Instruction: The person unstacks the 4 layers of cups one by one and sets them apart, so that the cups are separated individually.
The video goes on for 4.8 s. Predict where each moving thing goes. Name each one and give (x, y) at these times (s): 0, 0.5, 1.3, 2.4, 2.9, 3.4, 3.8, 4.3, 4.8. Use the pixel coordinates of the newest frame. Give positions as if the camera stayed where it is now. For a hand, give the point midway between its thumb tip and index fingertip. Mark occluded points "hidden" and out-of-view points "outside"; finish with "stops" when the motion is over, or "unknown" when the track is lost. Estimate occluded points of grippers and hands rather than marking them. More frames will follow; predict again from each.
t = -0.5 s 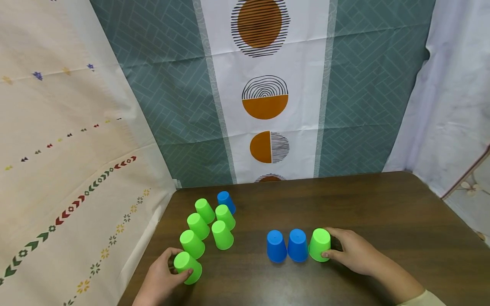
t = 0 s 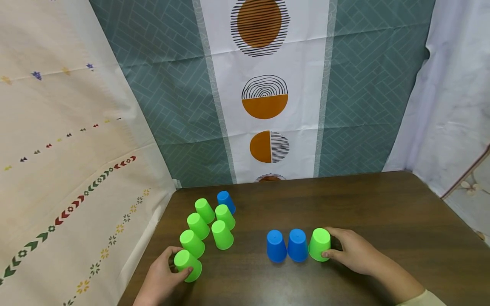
blue plastic cup: (276, 246) (276, 246) (276, 246) (276, 246) (276, 244) (271, 245) (251, 244) (228, 252) (219, 257)
left hand: (185, 263) (185, 262) (181, 253) (271, 237) (277, 242) (272, 240) (250, 239) (227, 247) (219, 253)

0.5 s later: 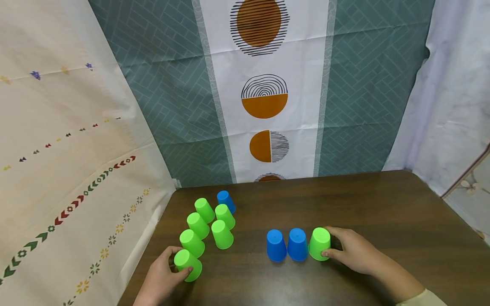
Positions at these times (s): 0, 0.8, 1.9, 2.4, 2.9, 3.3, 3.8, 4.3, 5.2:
blue plastic cup: (276, 245) (276, 245) (276, 245) (276, 244) (271, 244) (251, 244) (228, 252) (219, 257) (219, 257)
left hand: (185, 262) (181, 253) (271, 237) (277, 241) (272, 240) (249, 238) (227, 247) (219, 252) (218, 254)

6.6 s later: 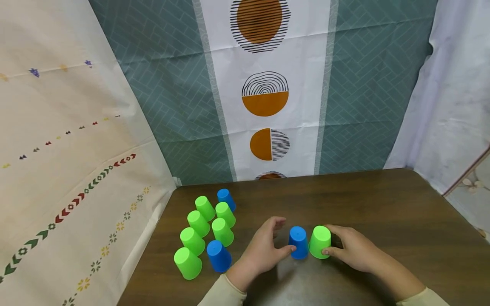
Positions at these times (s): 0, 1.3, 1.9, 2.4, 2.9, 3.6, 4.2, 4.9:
blue plastic cup: (298, 242) (275, 236) (257, 210) (253, 202) (250, 200) stops
green plastic cup: (320, 241) (320, 241) (320, 241) (320, 241) (320, 241) (320, 241) (319, 242) (291, 208)
left hand: (289, 234) (275, 231) (254, 204) (250, 196) (247, 194) stops
right hand: (318, 241) (318, 241) (317, 241) (318, 242) (318, 241) (318, 241) (318, 242) (288, 207)

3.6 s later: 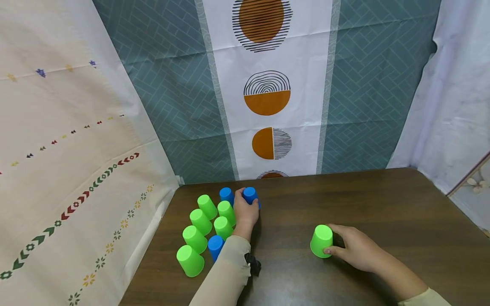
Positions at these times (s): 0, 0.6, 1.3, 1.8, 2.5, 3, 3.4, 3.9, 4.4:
green plastic cup: (322, 241) (321, 241) (292, 207) (275, 198) (271, 199) stops
right hand: (320, 240) (320, 241) (290, 206) (273, 197) (268, 198) stops

